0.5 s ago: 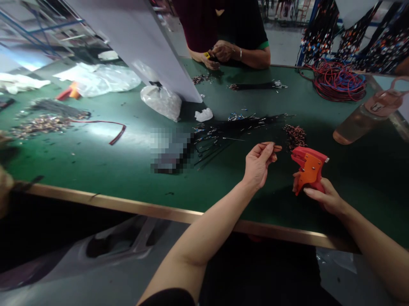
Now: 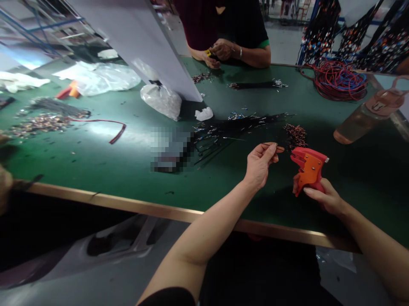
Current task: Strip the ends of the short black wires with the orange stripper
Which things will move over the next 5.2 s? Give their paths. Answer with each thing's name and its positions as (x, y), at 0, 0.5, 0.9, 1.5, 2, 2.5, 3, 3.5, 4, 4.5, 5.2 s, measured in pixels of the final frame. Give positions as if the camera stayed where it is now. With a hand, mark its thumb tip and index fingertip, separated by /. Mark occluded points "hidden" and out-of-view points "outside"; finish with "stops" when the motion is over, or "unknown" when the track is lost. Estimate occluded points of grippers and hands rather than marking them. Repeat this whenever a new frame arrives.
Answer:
orange wire stripper: (311, 171) (310, 172) (310, 173) (312, 168) (320, 162) (286, 179) (291, 180) (291, 180) (291, 180) (290, 181) (302, 149)
short black wire: (270, 144) (269, 144) (269, 144) (264, 142) (259, 141) (261, 142) (285, 160) (286, 160) (255, 140) stops
left hand: (278, 143)/(274, 147) (278, 143)/(275, 147) (278, 144)/(276, 148) (275, 142)/(272, 146) (268, 138)/(266, 142) (271, 140)/(268, 143) (292, 159)/(288, 160) (293, 159)/(289, 161) (263, 137)/(261, 143) (264, 137)/(262, 141) (260, 134)/(259, 139)
right hand: (304, 190)/(295, 181) (302, 189)/(297, 186) (301, 189)/(299, 190) (303, 185)/(298, 183) (307, 177)/(306, 166) (291, 187)/(291, 172) (302, 173)/(299, 177) (302, 173)/(300, 177) (312, 155)/(310, 159) (304, 174)/(302, 169) (295, 162)/(292, 155)

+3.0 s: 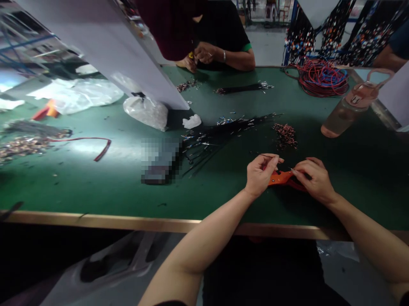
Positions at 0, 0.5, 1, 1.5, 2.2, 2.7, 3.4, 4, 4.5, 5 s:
orange wire stripper: (283, 178) (283, 178) (283, 178) (282, 179) (288, 147) (281, 149) (283, 149) (285, 151) (284, 152) (290, 149)
short black wire: (275, 159) (276, 159) (244, 143) (246, 143) (243, 142) (247, 148) (255, 151) (257, 152) (257, 151) (254, 155)
left hand: (280, 157)/(278, 159) (281, 157)/(278, 159) (251, 138)/(250, 145) (253, 138)/(251, 142) (247, 136)/(248, 140) (259, 141)/(260, 144) (269, 147)/(268, 149) stops
right hand: (293, 170)/(291, 174) (293, 169)/(292, 174) (301, 152)/(300, 156) (296, 171)/(294, 166) (284, 160)/(282, 154) (276, 163)/(274, 159) (274, 166)/(276, 160) (277, 163)/(279, 163) (277, 163)/(282, 172) (282, 161)/(278, 160)

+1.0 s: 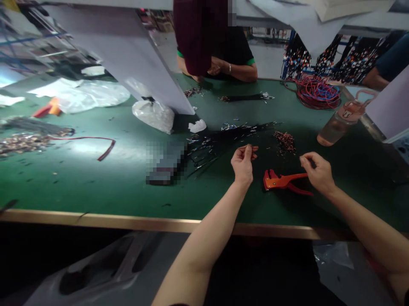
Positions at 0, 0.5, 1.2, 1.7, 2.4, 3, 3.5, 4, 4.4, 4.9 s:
orange wire stripper: (282, 181) (281, 182) (288, 153) (281, 154) (283, 155) (285, 156) (284, 157) (290, 154) stops
short black wire: (247, 148) (249, 149) (246, 147) (249, 153) (258, 156) (259, 157) (259, 156) (257, 159) stops
left hand: (254, 144)/(252, 150) (255, 144)/(253, 148) (251, 142)/(250, 146) (261, 147)/(261, 150) (270, 152)/(269, 154) (272, 154)/(271, 155) (271, 153)/(270, 154) (272, 154)/(272, 155) (271, 153)/(269, 154) (273, 156)/(272, 157)
right hand: (298, 158)/(297, 161) (293, 175)/(291, 170) (284, 165)/(282, 159) (276, 167)/(274, 163) (274, 170)/(275, 165) (277, 167)/(279, 168) (277, 167)/(282, 176) (282, 165)/(278, 164) (280, 169)/(276, 165) (281, 168)/(279, 167)

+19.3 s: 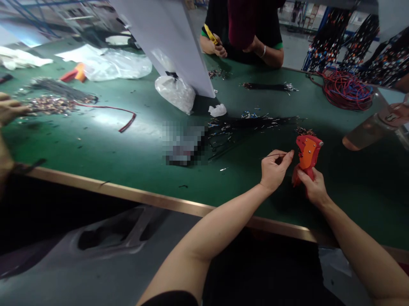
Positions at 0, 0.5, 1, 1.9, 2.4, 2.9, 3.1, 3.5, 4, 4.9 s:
orange wire stripper: (307, 158) (311, 159) (308, 157) (303, 165) (299, 167) (299, 168) (301, 167) (300, 168) (300, 168) (305, 163)
short black wire: (280, 154) (281, 154) (269, 143) (271, 140) (272, 141) (272, 140) (272, 140) (273, 141) (273, 142) (269, 138)
left hand: (294, 151)/(293, 160) (296, 151)/(294, 160) (280, 138)/(280, 146) (283, 137)/(279, 145) (284, 138)/(280, 146) (284, 138)/(279, 146) (284, 138)/(280, 147) (286, 139)/(280, 148) (287, 140)/(282, 149) (281, 136)/(278, 144)
right hand: (295, 170)/(296, 174) (299, 168)/(303, 181) (304, 171)/(294, 169) (298, 182)/(287, 175) (296, 182)/(286, 177) (295, 182)/(287, 180) (295, 180)/(290, 181) (292, 181)/(294, 185) (291, 181)/(293, 186) (295, 175)/(292, 173)

